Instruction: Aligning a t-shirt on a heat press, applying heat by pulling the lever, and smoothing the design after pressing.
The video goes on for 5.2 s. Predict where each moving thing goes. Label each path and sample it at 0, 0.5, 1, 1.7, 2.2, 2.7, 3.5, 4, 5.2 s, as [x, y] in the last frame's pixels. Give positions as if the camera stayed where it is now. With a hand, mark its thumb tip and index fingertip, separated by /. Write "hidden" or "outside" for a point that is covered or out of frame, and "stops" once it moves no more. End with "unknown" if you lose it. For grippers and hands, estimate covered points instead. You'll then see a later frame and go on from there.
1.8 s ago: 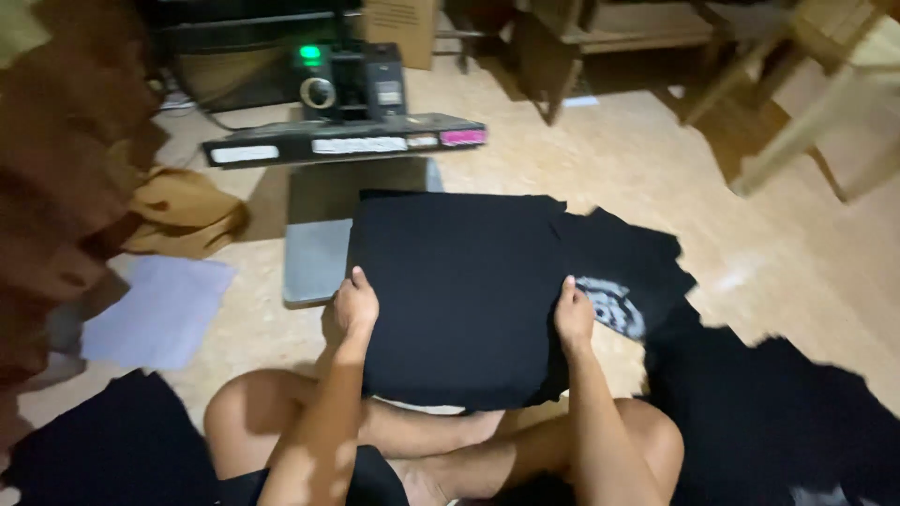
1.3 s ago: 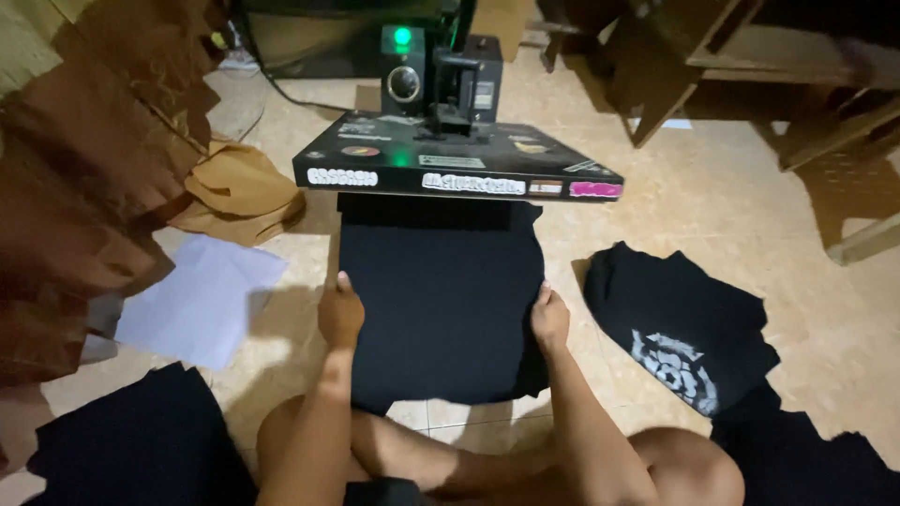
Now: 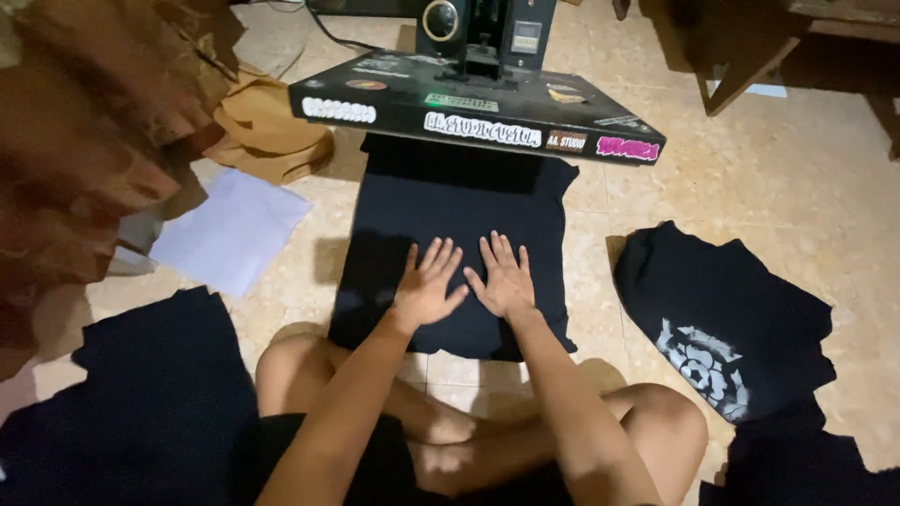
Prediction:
plain black t-shirt: [457, 242] [455, 245] [459, 230] [454, 222] [454, 221] [454, 221] [369, 296] stops
sticker-covered heat press lid with lever: [475, 107] [475, 107] [475, 107] [475, 107] [475, 107] [475, 107] [475, 107] [475, 107] [464, 163]
left hand: [466, 290]/[460, 251] [424, 337]/[448, 289] [426, 308]/[452, 265] [443, 294]/[453, 238] [446, 287]/[451, 236] [448, 284]/[450, 236] [457, 212]/[462, 215] outside [475, 74]/[464, 68]
right hand: [465, 268]/[482, 240] [475, 349]/[473, 292] [487, 315]/[482, 268] [462, 293]/[476, 241] [460, 287]/[477, 239] [464, 286]/[481, 240] [468, 200]/[467, 193] outside [494, 39]/[512, 58]

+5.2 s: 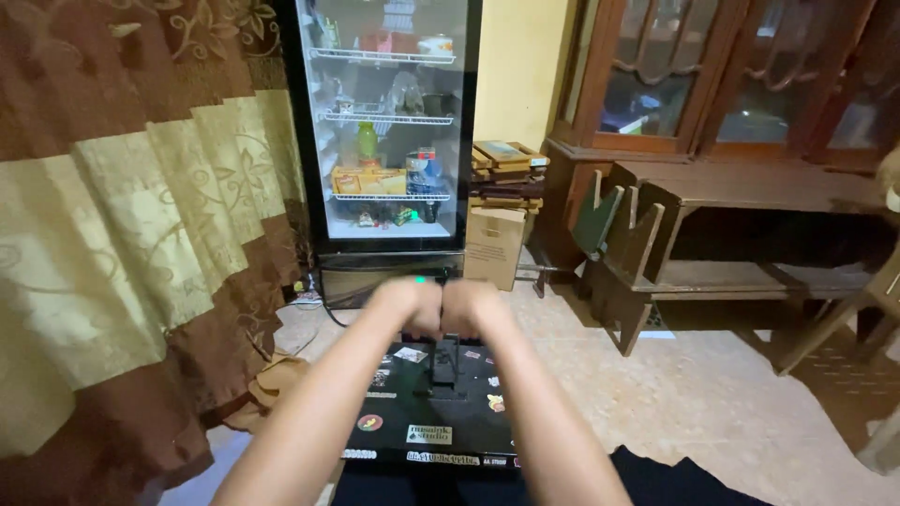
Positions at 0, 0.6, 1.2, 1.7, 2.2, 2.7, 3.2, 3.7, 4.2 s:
sticker-covered heat press lid with lever: [439, 394] [440, 406] [443, 416] [447, 422] stops
left hand: [440, 339]/[434, 336] [427, 491]/[431, 464] outside/[432, 497] [436, 482]/[431, 501] [439, 496]/outside outside outside outside outside
right hand: [447, 322]/[457, 330] [444, 481]/[452, 477] [439, 494]/outside outside outside outside outside outside outside/[511, 479]

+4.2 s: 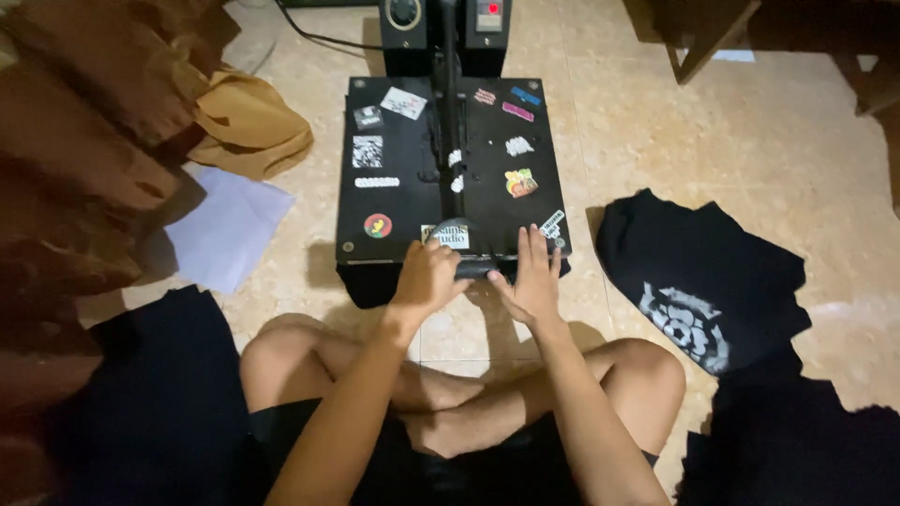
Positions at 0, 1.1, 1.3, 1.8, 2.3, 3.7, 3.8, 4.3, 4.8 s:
left hand: [465, 284]/[455, 267] [466, 283]/[457, 265] [469, 283]/[457, 265] [469, 283]/[457, 267] [461, 260]/[455, 271] [461, 275]/[456, 275] [461, 274]/[456, 275] stops
right hand: [488, 272]/[521, 230] [488, 270]/[509, 243] [489, 269]/[508, 242] [484, 270]/[514, 227] [449, 259]/[457, 257] stops

